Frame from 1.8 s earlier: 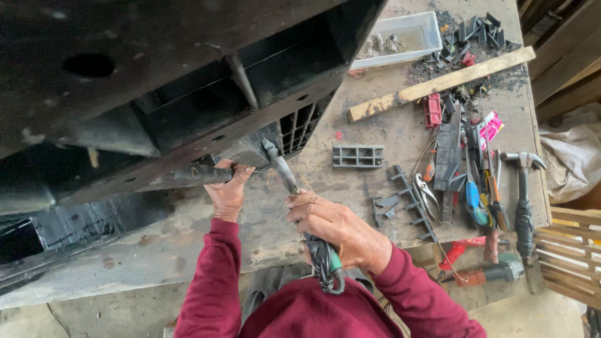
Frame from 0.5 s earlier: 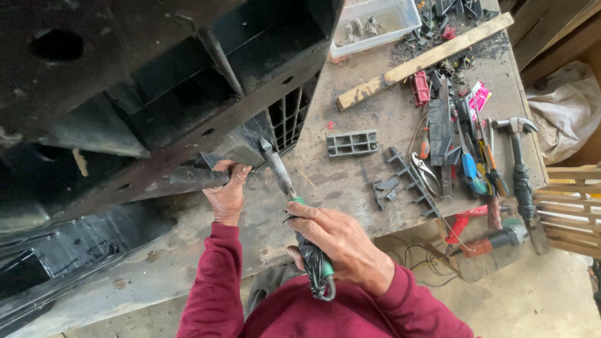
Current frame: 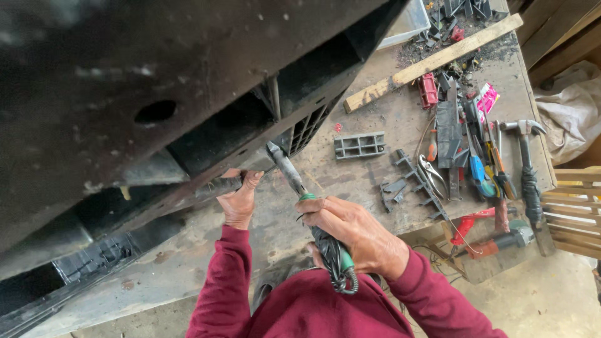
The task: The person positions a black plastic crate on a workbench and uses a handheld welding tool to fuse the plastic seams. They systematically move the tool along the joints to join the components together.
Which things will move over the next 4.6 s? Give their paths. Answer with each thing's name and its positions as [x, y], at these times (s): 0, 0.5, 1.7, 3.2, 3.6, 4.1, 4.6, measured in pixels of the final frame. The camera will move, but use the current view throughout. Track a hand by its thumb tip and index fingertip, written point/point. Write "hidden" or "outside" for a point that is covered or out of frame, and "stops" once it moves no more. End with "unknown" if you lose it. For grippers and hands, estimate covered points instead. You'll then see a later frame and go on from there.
green-handled soldering iron: [311, 208] [309, 215] [306, 222] [310, 217] [311, 223] [308, 226] [313, 211]
right hand: [315, 253]/[308, 223] [307, 257]/[304, 232] [301, 265]/[301, 241] [303, 262]/[305, 236] [308, 270]/[306, 245] [304, 271]/[302, 248] [312, 256]/[310, 232]

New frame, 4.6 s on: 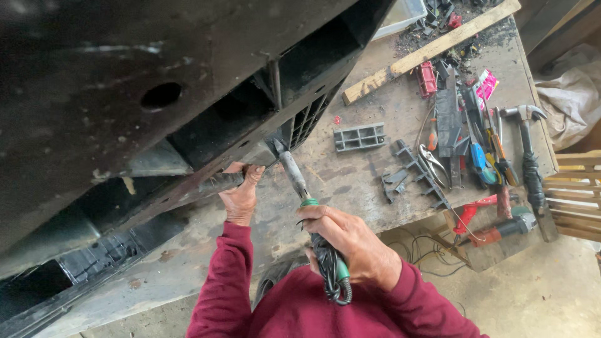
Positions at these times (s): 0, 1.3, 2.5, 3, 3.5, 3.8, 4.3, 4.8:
green-handled soldering iron: [312, 210] [317, 193] [324, 200] [322, 207] [309, 205] [302, 211] [299, 213] [307, 213]
left hand: [265, 167]/[256, 168] [260, 167]/[245, 158] [262, 165]/[253, 169] stops
right hand: [311, 255]/[309, 231] [331, 242]/[320, 214] [328, 246]/[325, 220] [330, 253]/[323, 229] [314, 251]/[310, 226] [300, 256]/[301, 235] [295, 256]/[296, 234] [310, 259]/[307, 235]

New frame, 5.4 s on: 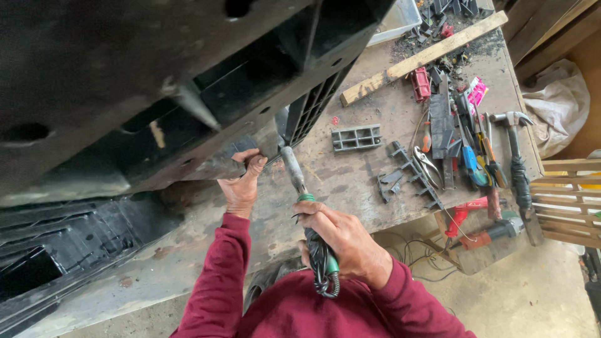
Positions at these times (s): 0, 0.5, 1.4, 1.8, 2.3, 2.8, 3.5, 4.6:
green-handled soldering iron: [308, 207] [304, 212] [313, 253] [307, 257] [275, 275] [255, 286] [248, 272] [208, 211]
left hand: [265, 159]/[257, 152] [257, 173]/[257, 148] [241, 183]/[243, 169] [247, 184]/[245, 171] [223, 202]/[223, 201] outside/[260, 325] [253, 302]/[245, 284] [193, 234]/[205, 228]
right hand: [302, 249]/[305, 225] [297, 254]/[299, 227] [321, 295]/[318, 280] [313, 299]/[311, 285] [266, 316]/[266, 303] [241, 328]/[249, 301] [313, 237]/[306, 220] [264, 172]/[263, 160]

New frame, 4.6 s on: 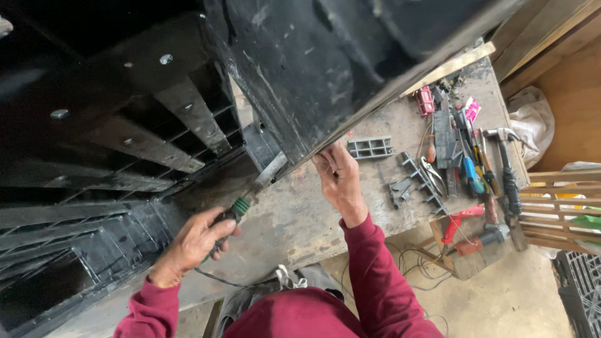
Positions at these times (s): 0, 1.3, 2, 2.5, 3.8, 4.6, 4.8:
green-handled soldering iron: [244, 201] [245, 189] [248, 183] [248, 189] [248, 187] [248, 173] [249, 170]
left hand: [231, 224]/[237, 221] [240, 223]/[226, 198] [239, 213]/[229, 190] [244, 213]/[231, 187] [244, 213]/[234, 187] [246, 197]/[224, 180] [244, 195]/[225, 187]
right hand: [315, 155]/[316, 142] [319, 150]/[327, 138] [305, 146]/[292, 140] [296, 151]/[289, 145] [300, 152]/[291, 147] [298, 151]/[288, 144] [297, 148]/[288, 141]

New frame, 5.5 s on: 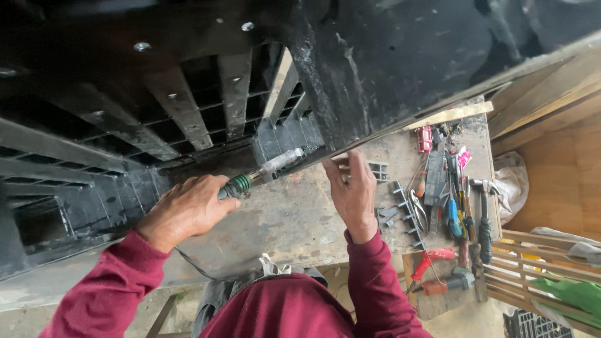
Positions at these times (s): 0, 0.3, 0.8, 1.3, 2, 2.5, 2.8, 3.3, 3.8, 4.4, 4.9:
left hand: [236, 202]/[223, 189] [235, 202]/[222, 191] [237, 203]/[224, 191] [236, 203]/[225, 189] [241, 205]/[223, 208] [236, 205]/[221, 201] [236, 201]/[220, 198] [237, 201]/[222, 196] [233, 202]/[217, 197] [232, 200]/[217, 199] [235, 204]/[222, 198]
right hand: [327, 160]/[336, 149] [326, 158]/[329, 148] [322, 157]/[331, 145] [323, 158]/[329, 148] [321, 160]/[329, 147] [318, 161]/[324, 149] stops

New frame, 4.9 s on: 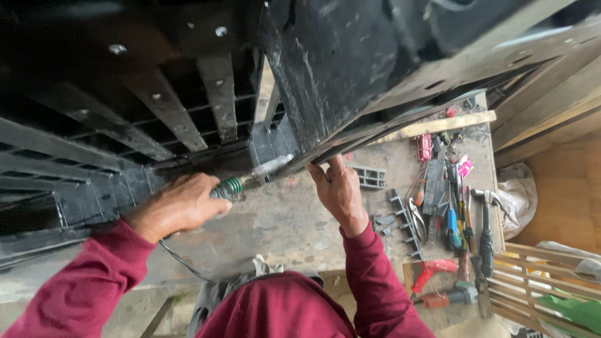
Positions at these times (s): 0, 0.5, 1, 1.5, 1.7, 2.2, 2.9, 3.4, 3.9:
green-handled soldering iron: [238, 183] [204, 201] [240, 277] [263, 244] [267, 243] [267, 240] [268, 243] [264, 254] [273, 261]
left hand: [228, 205]/[216, 199] [195, 232]/[185, 236] [235, 314]/[235, 293] [271, 274]/[265, 262] [275, 269]/[268, 259] [277, 267]/[267, 256] [279, 267]/[264, 257] [272, 283]/[263, 271] [250, 243]/[242, 231]
right hand: [311, 166]/[318, 152] [309, 163]/[318, 151] [307, 162]/[315, 148] [307, 163]/[315, 150] [307, 165]/[314, 151] [307, 165]/[313, 152] [308, 166]/[316, 156] [282, 273]/[277, 266] [267, 284]/[269, 283]

